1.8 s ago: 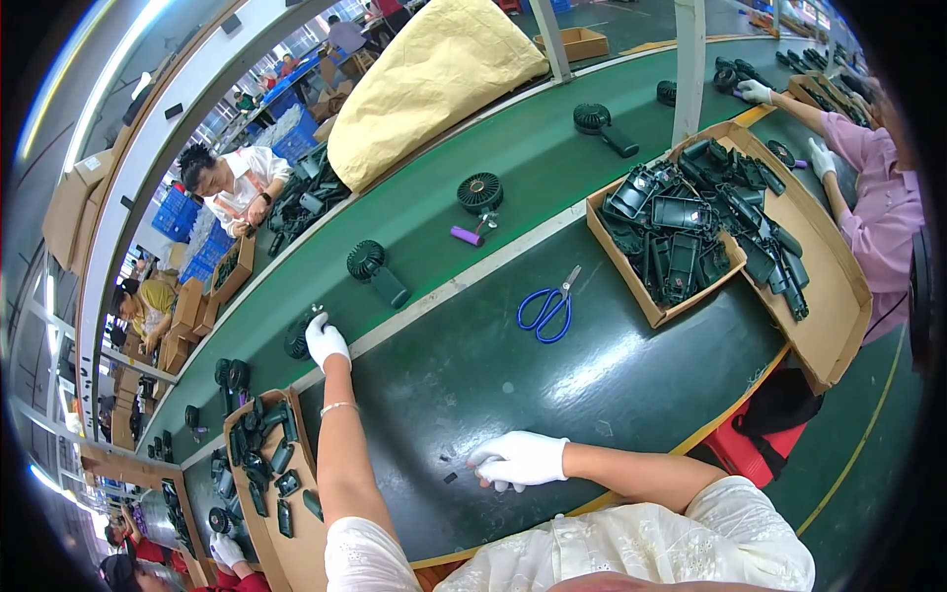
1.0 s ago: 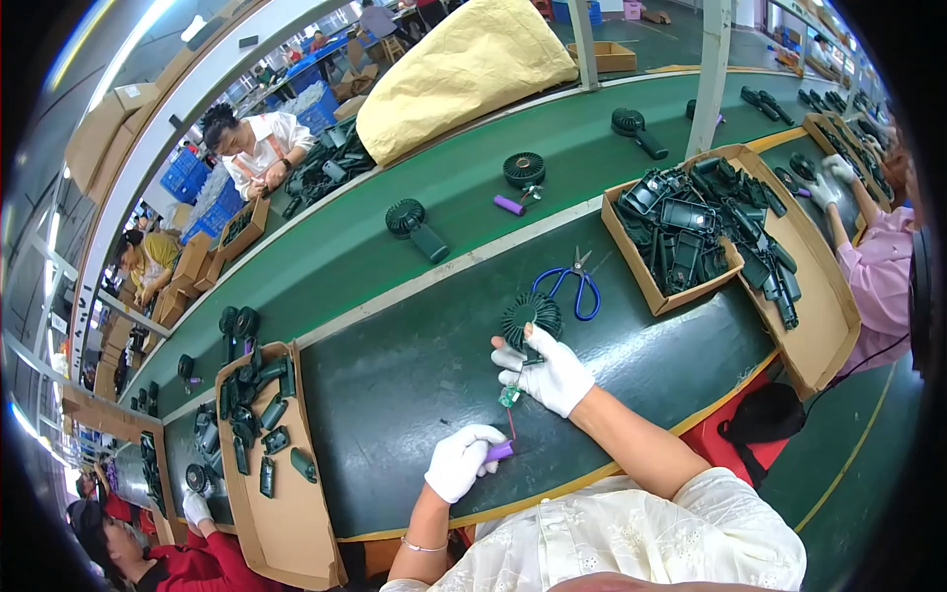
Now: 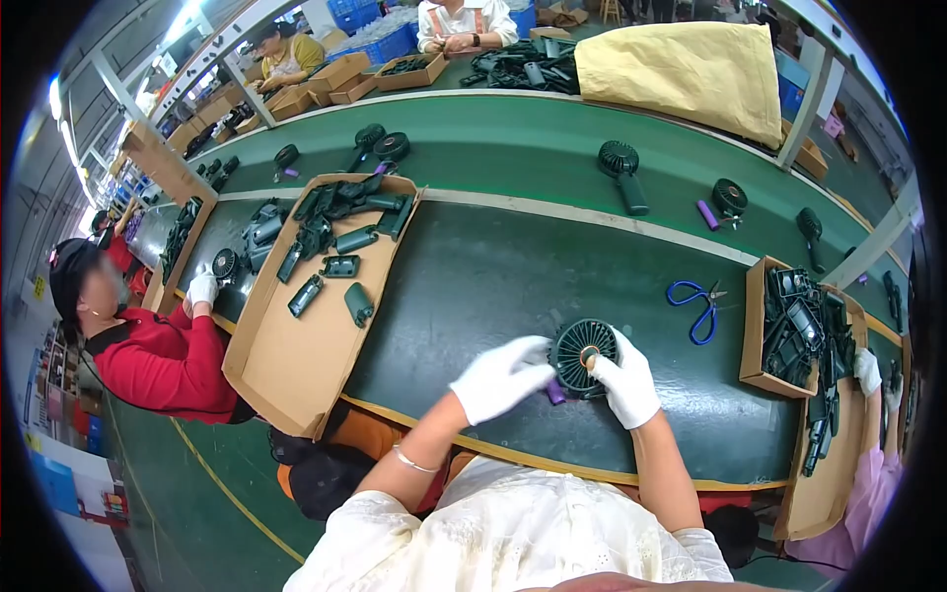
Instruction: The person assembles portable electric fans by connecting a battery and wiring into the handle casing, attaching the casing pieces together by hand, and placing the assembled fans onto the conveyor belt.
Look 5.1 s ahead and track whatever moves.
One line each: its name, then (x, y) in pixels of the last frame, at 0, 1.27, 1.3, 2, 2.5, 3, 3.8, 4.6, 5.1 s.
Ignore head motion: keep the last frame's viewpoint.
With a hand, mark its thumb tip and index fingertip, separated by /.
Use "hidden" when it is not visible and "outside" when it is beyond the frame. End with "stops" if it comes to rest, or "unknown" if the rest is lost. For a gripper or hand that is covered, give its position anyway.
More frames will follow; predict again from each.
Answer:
dark green fan head with wired purple battery: (586, 357) (633, 311) (637, 312) (627, 324) (580, 278) (541, 254) (588, 287) (595, 298) (589, 293)
dark green handle rear casing: (358, 305) (581, 350) (588, 357) (582, 380) (569, 351) (555, 337) (567, 358) stops
left hand: (539, 365)/(541, 341) (583, 345)/(589, 332) (591, 352)/(596, 340) (602, 357)/(602, 363) (570, 320)/(579, 321) (540, 297)/(561, 300) (570, 321)/(580, 336) (582, 331)/(587, 345) (577, 326)/(585, 340)
right hand: (590, 360)/(595, 324) (640, 327)/(637, 307) (641, 326)/(640, 308) (631, 331)/(628, 319) (587, 368)/(584, 337) (585, 376)/(574, 352) (602, 356)/(604, 345) (607, 361)/(605, 343) (594, 356)/(596, 344)

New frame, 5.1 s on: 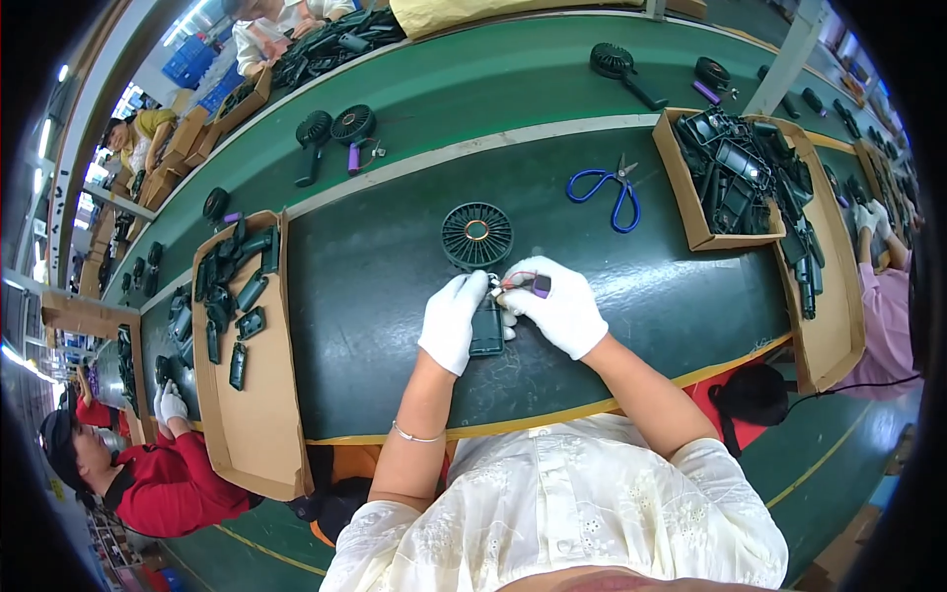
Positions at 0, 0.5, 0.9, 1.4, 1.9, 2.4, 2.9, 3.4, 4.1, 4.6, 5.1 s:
dark green fan head with wired purple battery: (476, 235) (479, 235) (480, 237) (488, 242) (483, 239) (475, 231) (463, 219) (451, 224) (456, 235) (483, 235) (479, 239)
dark green handle rear casing: (485, 321) (488, 321) (491, 319) (489, 322) (495, 323) (475, 316) (442, 272) (416, 268) (440, 293) (491, 311) (496, 325)
left hand: (479, 275)/(497, 284) (482, 275)/(500, 283) (476, 271)/(500, 282) (478, 275)/(504, 288) (476, 278)/(496, 283) (468, 271)/(485, 272) (437, 236)/(451, 242) (421, 223)/(434, 228) (441, 249)/(461, 252) (475, 269)/(493, 273) (483, 281)/(499, 288)
right hand: (511, 299)/(508, 285) (515, 297)/(511, 281) (510, 292)/(505, 279) (514, 294)/(504, 283) (513, 304)/(502, 293) (494, 295)/(490, 285) (488, 315)/(488, 299) (477, 311)/(477, 299) (491, 325)/(491, 309) (525, 315)/(519, 297) (514, 302)/(501, 293)

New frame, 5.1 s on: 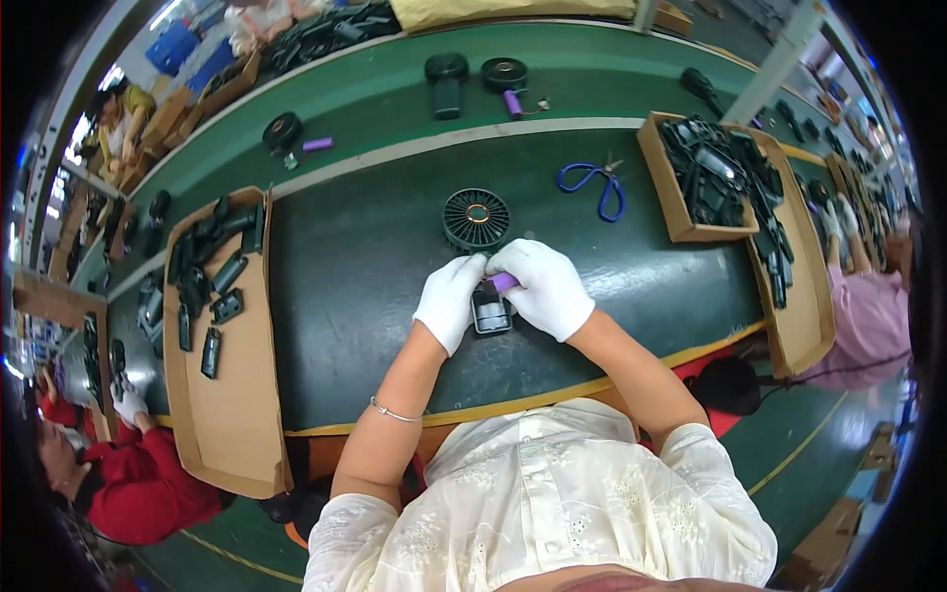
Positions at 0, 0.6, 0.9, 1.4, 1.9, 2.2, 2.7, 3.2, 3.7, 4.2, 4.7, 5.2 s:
dark green fan head with wired purple battery: (476, 218) (470, 220) (478, 222) (472, 223) (477, 226) (476, 225) (469, 218) (433, 216) stops
dark green handle rear casing: (490, 303) (490, 301) (490, 305) (491, 305) (491, 310) (492, 309) (483, 306) (471, 298) stops
left hand: (479, 259)/(492, 268) (468, 256)/(489, 258) (477, 261)/(497, 269) (473, 260)/(494, 267) (474, 265)/(495, 269) (474, 265)/(492, 268) (478, 268)/(490, 268) (451, 261)/(464, 255) (443, 264)/(449, 263) (444, 257)/(456, 255) (445, 259)/(458, 254) (449, 264)/(458, 254)
right hand: (509, 280)/(497, 270) (516, 276)/(495, 262) (517, 281)/(505, 268) (520, 280)/(497, 264) (518, 283)/(496, 269) (513, 291)/(494, 276) (508, 291)/(495, 268) (504, 287)/(489, 265) (490, 307)/(486, 292) (470, 311)/(476, 302) (475, 340)/(462, 324) (470, 341)/(468, 335)

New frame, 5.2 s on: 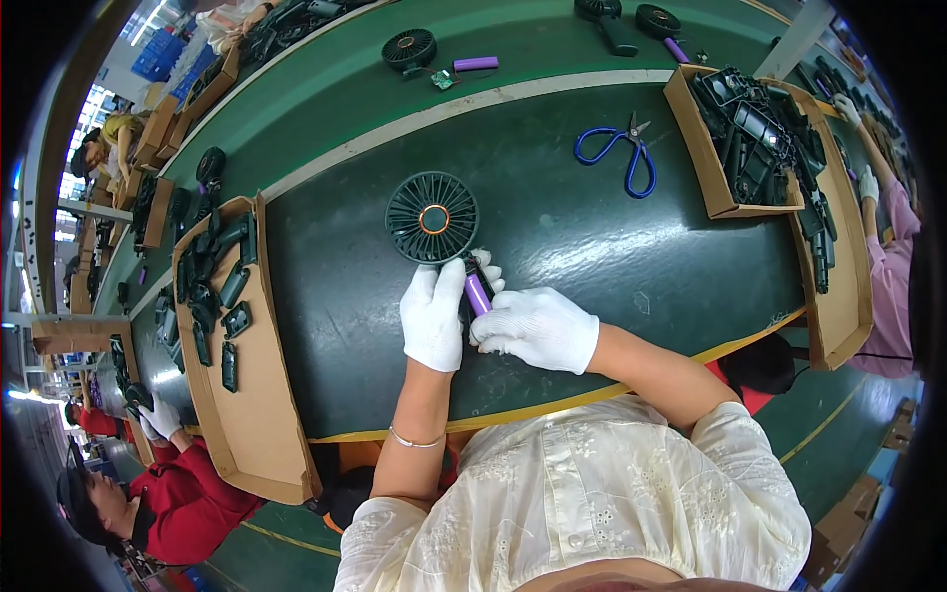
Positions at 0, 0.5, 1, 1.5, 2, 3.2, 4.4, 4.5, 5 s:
dark green fan head with wired purple battery: (432, 218) (403, 216) (403, 217) (437, 235) (453, 237) (440, 210) (405, 210) (398, 212) (398, 216)
dark green handle rear casing: (478, 299) (469, 293) (475, 299) (500, 303) (497, 307) (494, 295) (472, 279) stops
dark green handle front cover: hidden hidden hidden hidden hidden hidden (570, 210) (569, 210) (466, 279)
left hand: (455, 264)/(466, 249) (434, 259)/(450, 245) (439, 266)/(457, 249) (474, 279)/(484, 246) (475, 281)/(480, 267) (479, 281)/(477, 243) (453, 271)/(454, 241) (448, 271)/(447, 240) (447, 278)/(438, 246)
right hand: (486, 347)/(483, 340) (482, 333)/(485, 256) (497, 271)/(494, 296) (511, 268)/(497, 273) (508, 285)/(496, 275) (513, 270)/(513, 264) (595, 232)/(580, 195) (594, 230)/(578, 195) (478, 300)/(464, 254)

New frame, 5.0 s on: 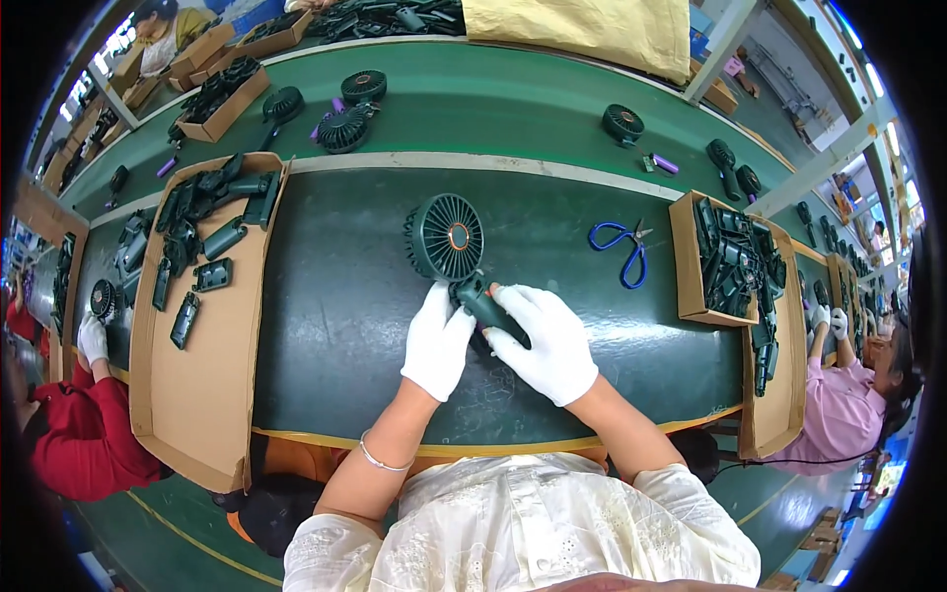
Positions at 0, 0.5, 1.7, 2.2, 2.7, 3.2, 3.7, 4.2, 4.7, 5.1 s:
dark green fan head with wired purple battery: (445, 237) (446, 258) (494, 250) (523, 243) (551, 242) (554, 252) (607, 154) (637, 118) stops
dark green handle rear casing: (490, 320) (488, 326) (542, 322) (584, 307) (622, 315) (607, 310) (593, 207) (649, 155) stops
dark green handle front cover: (491, 314) (492, 317) (551, 318) (588, 301) (627, 309) (613, 309) (595, 204) (650, 152) stops
dark green fan head with wired purple battery: (343, 130) (343, 130) (343, 130) (343, 130) (343, 130) (343, 130) (343, 130) (512, 128) (506, 125) (458, 258)
left hand: (469, 309)/(466, 279) (468, 310)/(476, 279) (499, 336)/(491, 296) (491, 319)/(492, 294) (496, 335)/(498, 288) (515, 339)/(508, 304) (555, 186)/(541, 188) (497, 150)/(478, 107) (488, 120)/(466, 102) (453, 259)/(443, 219)
right hand: (495, 335)/(498, 291) (484, 355)/(481, 317) (480, 374)/(475, 364) (487, 363)/(490, 346) (514, 354)/(495, 376) (486, 361)/(478, 333) (490, 361)/(472, 363) (493, 363)/(472, 365) (487, 359)/(466, 358) (520, 325)/(527, 285)

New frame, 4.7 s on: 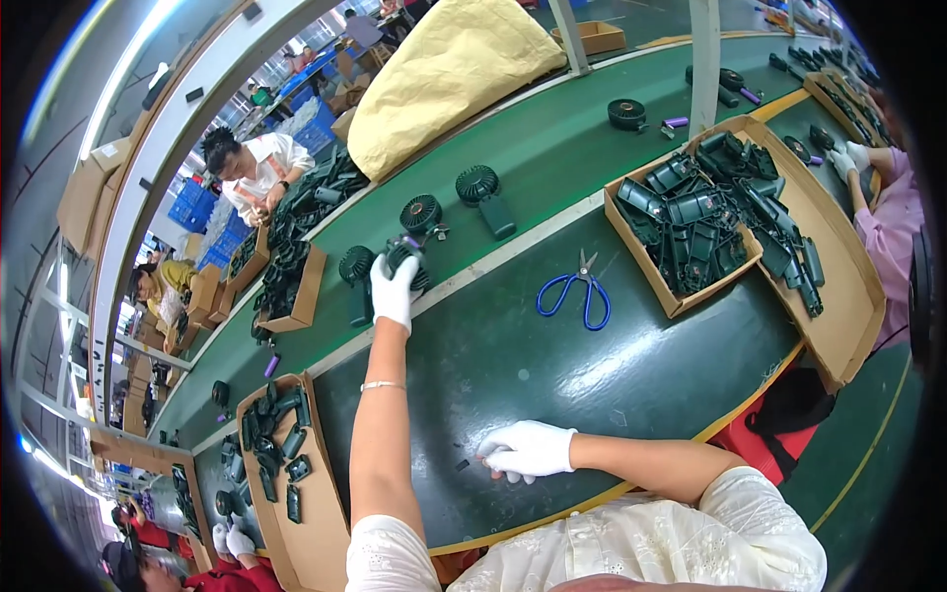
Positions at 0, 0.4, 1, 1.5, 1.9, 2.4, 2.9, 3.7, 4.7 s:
dark green fan head with wired purple battery: (405, 269) (425, 401) (477, 451) (472, 411) (451, 425) (458, 423) (471, 416) (491, 374) (399, 392)
dark green handle rear casing: (293, 503) (293, 503) (293, 503) (293, 503) (293, 503) (293, 501) (304, 469) (476, 440) (456, 452)
left hand: (401, 263)/(385, 254) (412, 412)/(407, 372) (450, 451)/(457, 439) (454, 460)/(460, 443) (427, 477)/(429, 462) (296, 508)/(279, 507) (319, 476)/(323, 470) (476, 425)/(485, 412) (421, 426)/(439, 413)
right hand: (486, 463)/(478, 464) (489, 433)/(480, 399) (492, 467)/(491, 427) (516, 383)/(519, 373) (496, 386)/(508, 392) (497, 393)/(505, 396) (503, 402)/(506, 395) (501, 394)/(498, 389) (491, 456)/(487, 454)

